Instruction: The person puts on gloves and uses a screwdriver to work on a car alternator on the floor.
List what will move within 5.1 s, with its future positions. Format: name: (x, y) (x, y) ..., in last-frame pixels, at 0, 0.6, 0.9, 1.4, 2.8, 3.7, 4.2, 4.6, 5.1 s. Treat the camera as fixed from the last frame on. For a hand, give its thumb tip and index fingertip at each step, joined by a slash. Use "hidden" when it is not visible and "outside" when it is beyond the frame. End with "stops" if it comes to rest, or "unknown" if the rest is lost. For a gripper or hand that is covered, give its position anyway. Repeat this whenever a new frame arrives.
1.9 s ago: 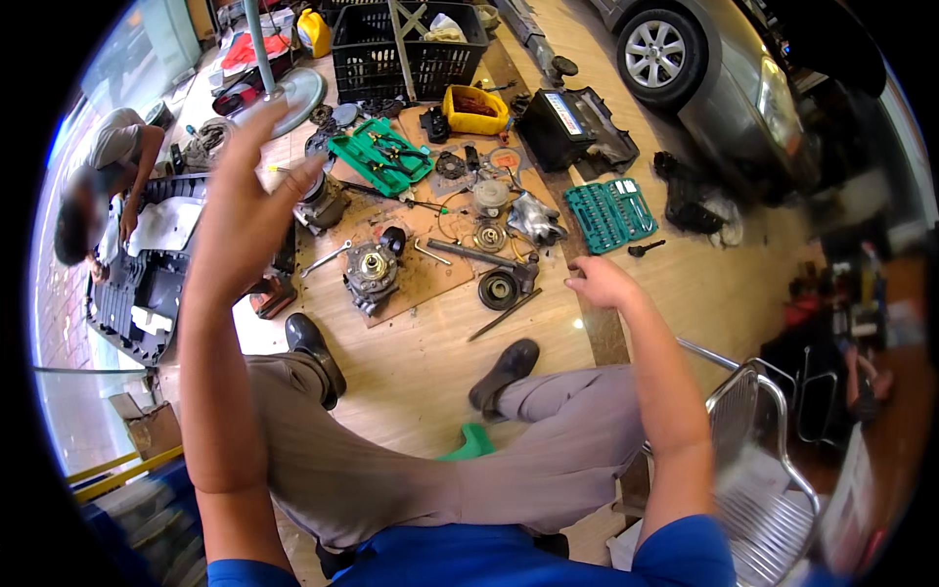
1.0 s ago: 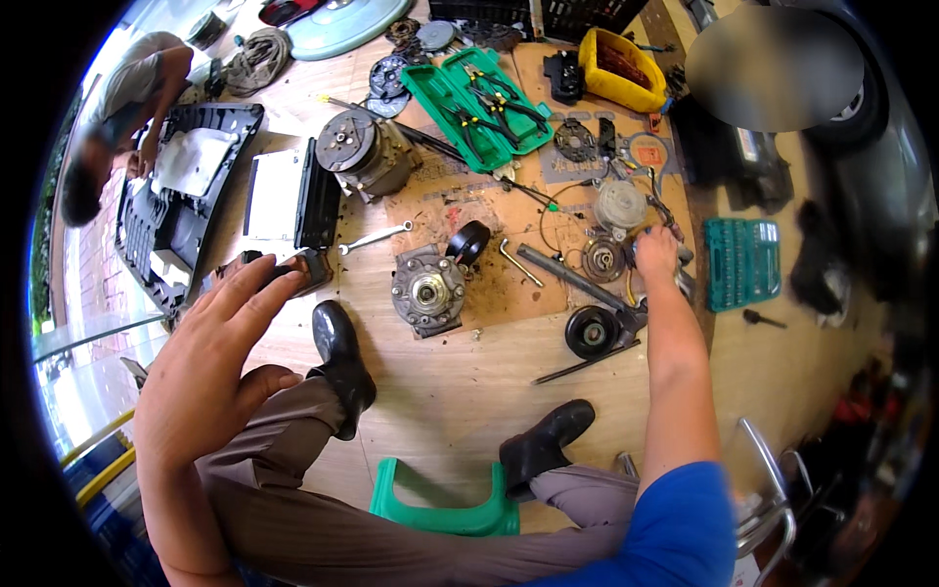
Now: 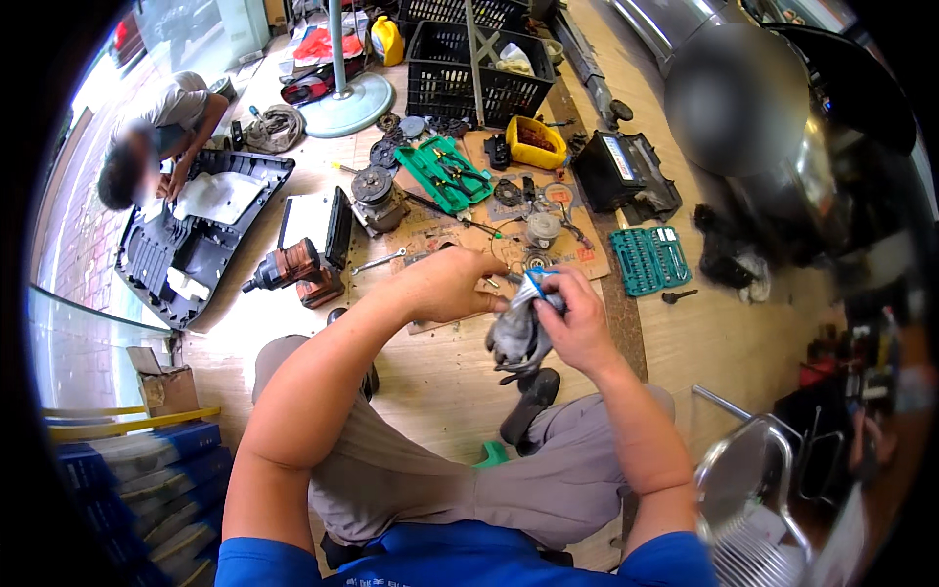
grey work glove with blue cuff: (514, 332) (514, 265) (515, 239) (540, 256) (518, 241) (519, 258) (499, 281) (496, 268) (464, 295)
grey work glove with blue cuff: (524, 338) (579, 282) (619, 289) (589, 319) (570, 242) (572, 340) (559, 350) (550, 356) (533, 378)
left hand: (501, 307)/(500, 271) (470, 267)/(467, 253) (453, 251)/(460, 240) (469, 267)/(484, 257) (465, 251)/(464, 259) (476, 267)/(474, 275) (459, 284)/(466, 295) (492, 297)/(480, 284) (450, 301)/(456, 293)
right hand: (539, 302)/(544, 285) (529, 274)/(535, 258) (540, 258)/(535, 250) (508, 273)/(501, 273) (508, 294)/(506, 266) (491, 279)/(495, 283) (474, 309)/(476, 312) (491, 295)/(496, 296) (467, 324)/(474, 327)

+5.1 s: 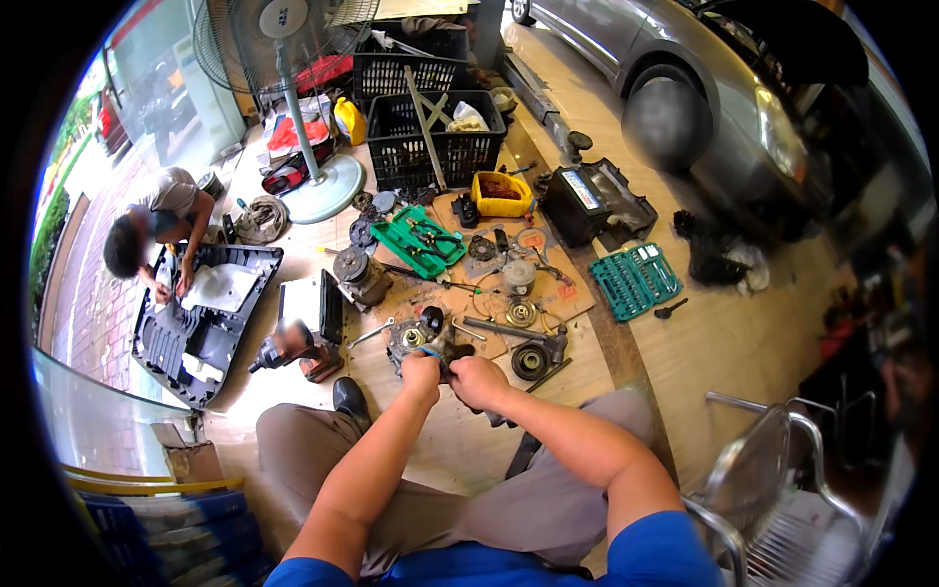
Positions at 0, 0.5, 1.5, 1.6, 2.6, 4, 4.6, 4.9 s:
grey work glove with blue cuff: (431, 352) (450, 362) (438, 385) (444, 386) (412, 380) (393, 364) (421, 378) (406, 391)
grey work glove with blue cuff: (497, 417) (493, 429) (488, 451) (496, 452) (463, 452) hidden (469, 433) (447, 453)
left hand: (435, 359)/(440, 351) (447, 378)/(460, 376) (428, 370)/(445, 365) (426, 370)/(443, 366) (388, 359)/(404, 346) (365, 330)/(392, 320) (435, 351)/(429, 338) (420, 357)/(420, 343)
right hand: (450, 378)/(457, 379) (448, 394)/(454, 394) (442, 420)/(451, 419) (444, 420)/(452, 419) (420, 428)/(425, 424) (415, 422)/(422, 417) (440, 409)/(443, 404) (423, 435)/(424, 432)

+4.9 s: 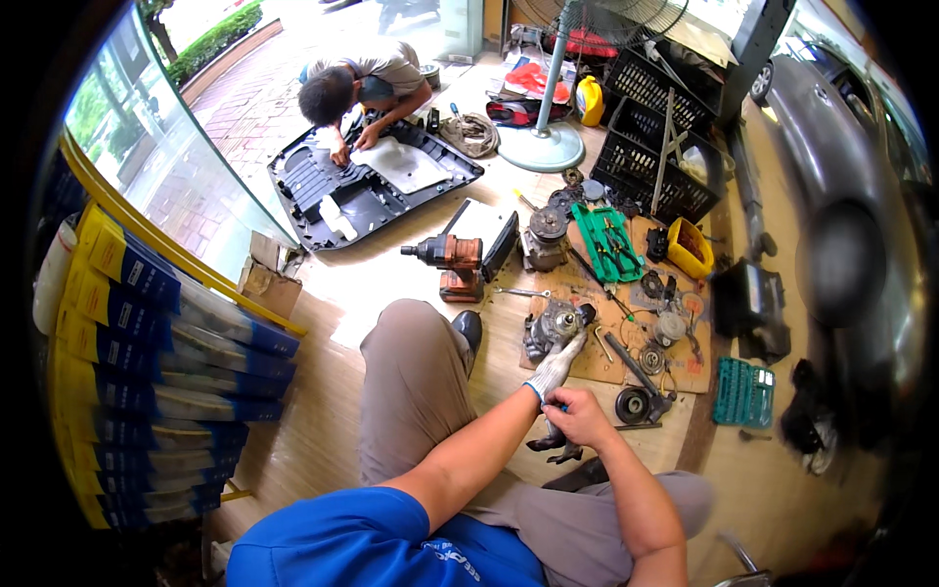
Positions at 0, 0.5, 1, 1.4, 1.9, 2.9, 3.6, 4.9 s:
grey work glove with blue cuff: (556, 365) (584, 351) (573, 355) (586, 362) (580, 362) (559, 385) (565, 394) (568, 396)
grey work glove with blue cuff: (558, 439) (570, 442) (567, 451) (590, 433) (567, 443) (614, 379) (665, 371) (603, 392)
left hand: (582, 347)/(587, 335) (560, 313)/(606, 308) (550, 306)/(595, 292) (610, 329)/(609, 334) (609, 341)/(607, 325) (583, 347)/(598, 354) (601, 379)/(598, 385) (601, 376)/(607, 382)
right hand: (552, 411)/(552, 409) (581, 389)/(573, 392) (558, 422)/(557, 425) (583, 395)/(588, 403) (563, 407)/(562, 418) (649, 369)/(644, 360) (654, 375)/(658, 374) (621, 374)/(617, 374)

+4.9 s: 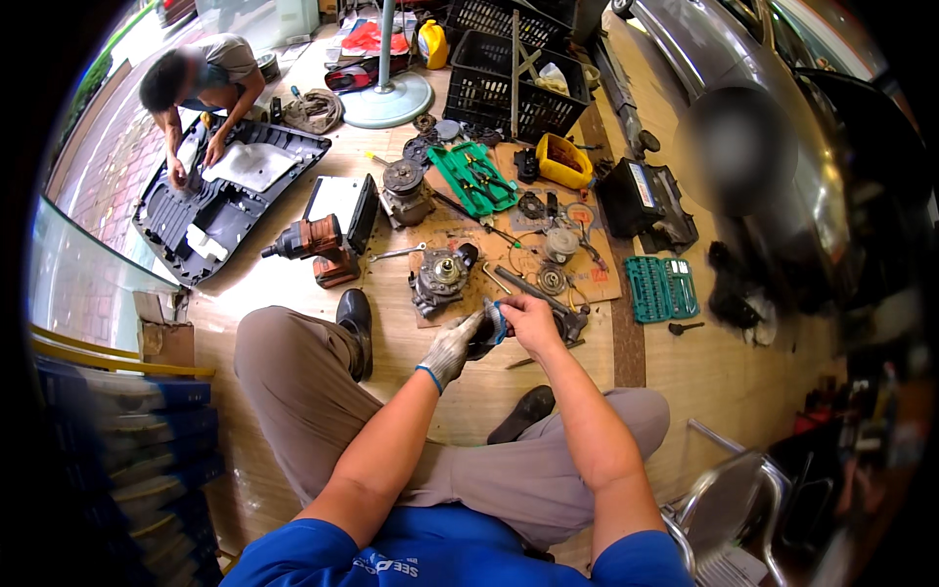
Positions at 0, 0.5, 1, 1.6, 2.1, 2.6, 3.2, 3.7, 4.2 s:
grey work glove with blue cuff: (455, 346) (458, 348) (463, 349) (458, 345) (469, 358) (467, 352) (485, 358) (451, 341) (441, 333)
grey work glove with blue cuff: (489, 329) (493, 332) (494, 328) (492, 311) (499, 300) (499, 287) (514, 283) (515, 270) (492, 275)
left hand: (480, 314)/(490, 317) (491, 322)/(495, 330) (491, 319)/(493, 326) (485, 317)/(480, 308) (504, 339)/(498, 332) (506, 339)/(501, 332) (519, 346)/(515, 338) (484, 309)/(484, 308) (483, 298)/(488, 295)
right hand: (501, 305)/(496, 305) (495, 310)/(496, 308) (504, 299)/(505, 300) (496, 332)/(497, 330) (506, 297)/(498, 278) (502, 278)/(490, 262) (509, 264)/(495, 256) (525, 245)/(493, 228) (515, 252)/(496, 224)

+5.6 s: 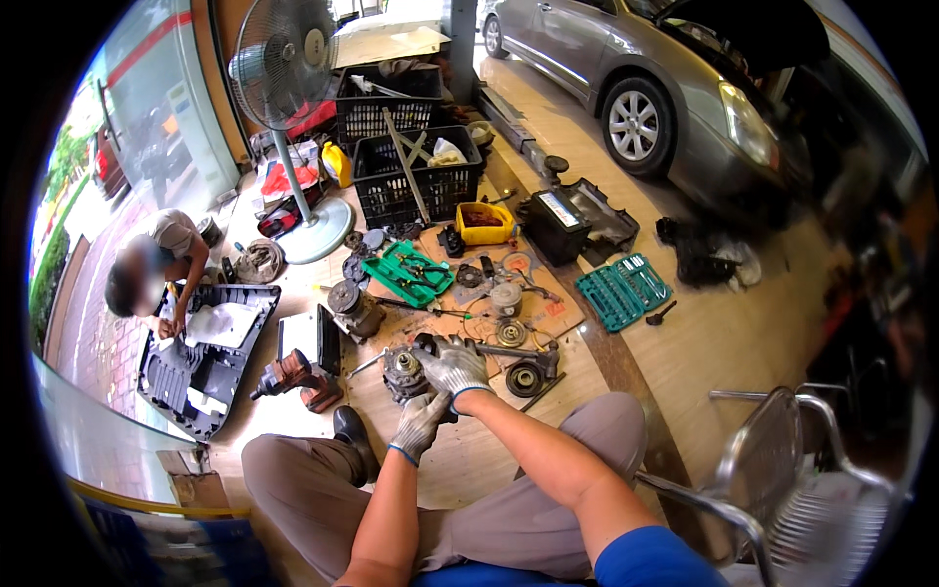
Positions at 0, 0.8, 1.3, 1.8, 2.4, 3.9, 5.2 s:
grey work glove with blue cuff: (420, 423) (426, 415) (461, 419) (436, 415) (456, 431) (487, 454) (385, 377)
grey work glove with blue cuff: (452, 367) (462, 355) (481, 346) (477, 361) (487, 374) (486, 411) (479, 365)
left hand: (443, 389)/(453, 402) (453, 376)/(465, 401) (496, 394)/(500, 406) (463, 388)/(472, 411) (492, 403)/(494, 420) (514, 446)/(507, 453) (419, 381)/(395, 343)
right hand: (428, 355)/(433, 343) (473, 307)/(438, 322) (505, 299)/(465, 300) (435, 353)/(442, 344) (451, 374)/(455, 363) (464, 409)/(467, 407) (461, 362)/(461, 360)

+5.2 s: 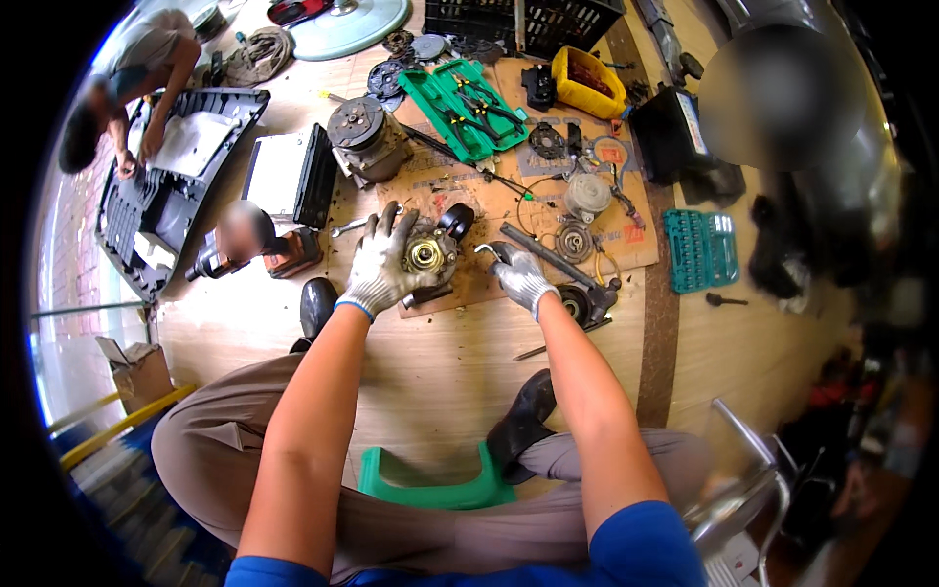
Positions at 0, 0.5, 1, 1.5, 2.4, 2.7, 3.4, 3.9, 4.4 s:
grey work glove with blue cuff: (384, 264) (403, 268) (402, 267) (401, 268) (414, 278) (393, 243) (416, 253) (413, 263) (419, 263)
grey work glove with blue cuff: (518, 276) (510, 267) (509, 264) (502, 286) (515, 328) (518, 330) (469, 313) (461, 329) (412, 347)
L-shaped metal socket wrench: (491, 254) (458, 250) (450, 255) (452, 260) (483, 306) (477, 311) (410, 294) (413, 302) hidden
left hand: (432, 282)/(412, 214) (446, 271)/(431, 227) (448, 269)/(432, 227) (444, 265)/(431, 226) (452, 258)/(420, 230) (427, 237)/(409, 224) (448, 251)/(453, 236) (457, 288)/(452, 235) (455, 282)/(451, 237)
right hand: (496, 265)/(494, 256) (471, 257)/(477, 250) (472, 262)/(471, 251) (463, 268)/(469, 264) (491, 293)/(490, 297) (479, 312)/(484, 306) (431, 293)/(443, 291) (427, 300)/(437, 298) (414, 295)/(399, 306)

